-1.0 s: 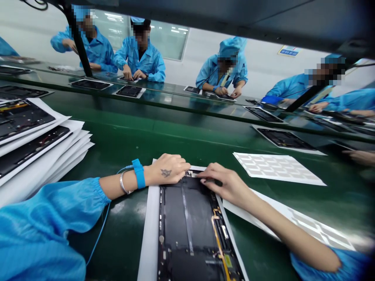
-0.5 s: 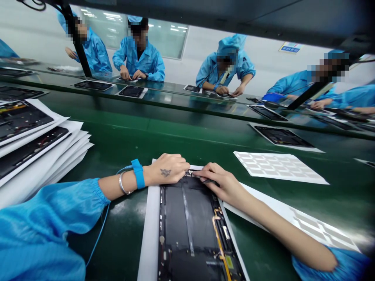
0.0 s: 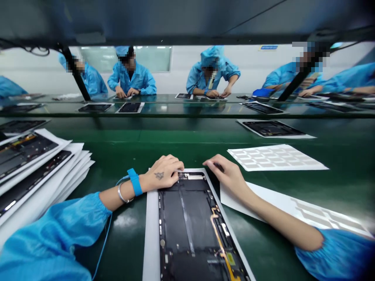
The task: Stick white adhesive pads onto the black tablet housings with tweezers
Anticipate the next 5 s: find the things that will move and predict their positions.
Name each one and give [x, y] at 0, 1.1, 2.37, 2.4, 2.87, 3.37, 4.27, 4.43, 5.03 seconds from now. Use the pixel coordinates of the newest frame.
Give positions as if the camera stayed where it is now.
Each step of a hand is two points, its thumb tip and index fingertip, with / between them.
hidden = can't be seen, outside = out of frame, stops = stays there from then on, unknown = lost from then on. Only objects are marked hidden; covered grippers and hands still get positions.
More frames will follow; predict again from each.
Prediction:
black tablet housing on white liner: [196, 226] [162, 125] [143, 126] stops
black tablet housing on white liner: [272, 129] [272, 129] [210, 131] [207, 133] [197, 190] [194, 231] stops
black tweezers: [218, 165] hidden hidden hidden outside outside outside outside outside
white adhesive pad: hidden hidden hidden hidden hidden hidden hidden [369, 242] outside
left hand: [176, 171]/[180, 173] [162, 134]/[162, 123] [185, 160]/[191, 144] [185, 159]/[191, 144] [188, 236]/[224, 233] [305, 251]/[306, 247] [369, 270]/outside [370, 269]/outside [364, 271]/outside
right hand: [208, 163]/[203, 167] [213, 165]/[210, 173] [217, 139]/[212, 139] [216, 142]/[210, 142] outside/[322, 171] outside outside outside outside

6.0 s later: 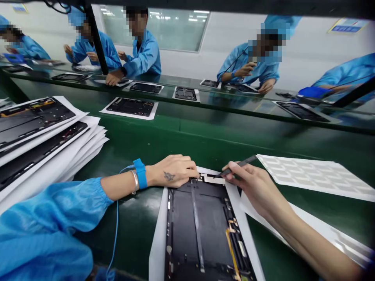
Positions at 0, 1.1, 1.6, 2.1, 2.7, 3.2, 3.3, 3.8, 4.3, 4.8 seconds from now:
black tweezers: [237, 166] [234, 164] [233, 164] [233, 165] [229, 171] [228, 177] [227, 177] [250, 171] [250, 172] [255, 169]
left hand: [189, 175]/[195, 178] [189, 175]/[195, 178] [188, 175]/[196, 177] [188, 174]/[197, 176] [188, 174]/[199, 177] [188, 175]/[198, 177] [189, 175]/[198, 178] [192, 176]/[204, 179] [192, 176]/[205, 179] [195, 178]/[213, 179]
right hand: [227, 161]/[230, 175] [225, 160]/[228, 177] [224, 161]/[228, 176] [224, 161]/[226, 174] [219, 168]/[216, 177] [215, 176]/[210, 178] [214, 175]/[210, 177] [238, 168]/[234, 174] [238, 168]/[233, 175] [241, 166]/[232, 167]

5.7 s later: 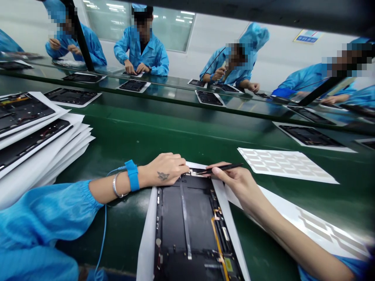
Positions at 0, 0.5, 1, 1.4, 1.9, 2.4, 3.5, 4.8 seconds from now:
black tablet housing on white liner: [190, 222] [190, 222] [190, 222] [190, 222] [189, 202] [173, 101] [136, 103] [136, 103]
black tablet housing on white liner: [311, 137] [311, 137] [311, 137] [311, 137] [311, 137] [311, 137] [311, 137] [265, 127]
black tweezers: [220, 169] [240, 162] [261, 155] [211, 177] [251, 157] [241, 152] [220, 185] hidden
white adhesive pad: [199, 173] [199, 173] [199, 173] [199, 173] [207, 157] hidden hidden hidden
left hand: [181, 171]/[183, 173] [183, 171]/[184, 172] [205, 172]/[203, 170] [188, 166]/[187, 165] [182, 146]/[174, 148] [156, 89]/[151, 84] [185, 153]/[190, 148] [185, 152]/[192, 148]
right hand: [210, 167]/[205, 175] [228, 160]/[222, 166] [246, 151]/[235, 152] [215, 179]/[200, 179] [247, 147]/[235, 150] [239, 144]/[233, 149] [203, 182]/[202, 183] [245, 129]/[251, 124]

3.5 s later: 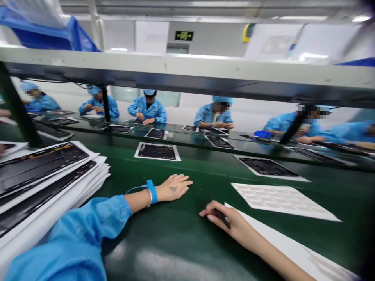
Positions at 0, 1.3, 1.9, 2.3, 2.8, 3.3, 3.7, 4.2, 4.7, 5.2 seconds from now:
black tablet housing on white liner: [268, 167] [254, 164] [199, 175] [195, 234] [199, 251] [199, 251] [199, 251] [199, 251] [200, 264] [197, 251]
black tweezers: [221, 217] hidden [217, 188] outside outside [371, 260] [367, 258] outside [281, 199] [211, 187]
white adhesive pad: hidden hidden hidden hidden hidden hidden [341, 271] [348, 243] [246, 208] [201, 202]
left hand: [187, 188]/[192, 183] [188, 187]/[193, 184] [194, 187]/[197, 186] outside [324, 279]/[342, 274] [319, 277]/[340, 280] [316, 277]/outside [317, 280]/outside [181, 195]/[179, 196] [184, 200]/[187, 205]
right hand: [206, 215]/[206, 217] [238, 167]/[241, 162] [212, 190]/[210, 188] outside/[362, 226] [370, 255]/[348, 255] [355, 249]/[349, 258] [349, 245]/[345, 257] outside [266, 195]/[257, 202] [205, 184]/[209, 195]

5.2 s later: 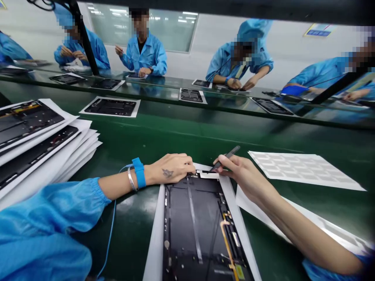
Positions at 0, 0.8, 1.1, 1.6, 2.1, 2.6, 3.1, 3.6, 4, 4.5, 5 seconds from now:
black tweezers: [224, 159] [223, 159] [223, 160] [223, 160] [219, 167] [219, 171] [242, 166] [241, 166] [239, 167] [236, 168] [225, 172]
left hand: [187, 170]/[190, 175] [189, 170]/[190, 174] [188, 169]/[190, 173] [187, 170]/[195, 174] [186, 169]/[194, 174] [187, 170]/[193, 174] [192, 173]/[201, 176] [193, 174]/[202, 176] [190, 173]/[201, 176] [192, 173]/[206, 175] [187, 170]/[196, 173]
right hand: [218, 155]/[219, 167] [214, 155]/[216, 166] [214, 155]/[215, 165] [212, 156]/[214, 167] [210, 165]/[207, 173] [209, 170]/[204, 172] [234, 161]/[229, 168] [233, 163]/[227, 169] [231, 163]/[226, 169] [229, 166]/[219, 167] [218, 170]/[209, 178]

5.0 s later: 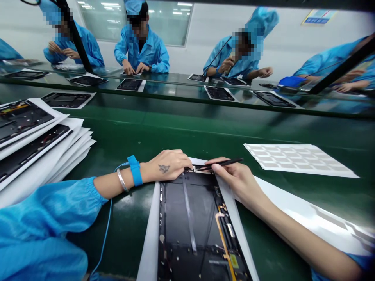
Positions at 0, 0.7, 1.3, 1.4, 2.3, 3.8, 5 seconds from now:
black tweezers: [219, 165] [236, 165] [248, 155] [252, 157] [210, 171] [228, 169] [224, 171]
left hand: [183, 165]/[191, 168] [183, 166]/[190, 169] [207, 167]/[204, 166] [210, 167]/[207, 166] [190, 164]/[189, 166] [219, 201]/[231, 184] [214, 197]/[221, 185]
right hand: [211, 163]/[204, 172] [227, 165]/[222, 175] [242, 150]/[234, 159] [241, 154]/[231, 157] [206, 177]/[194, 172] [219, 164]/[207, 162] [214, 170]/[204, 169]

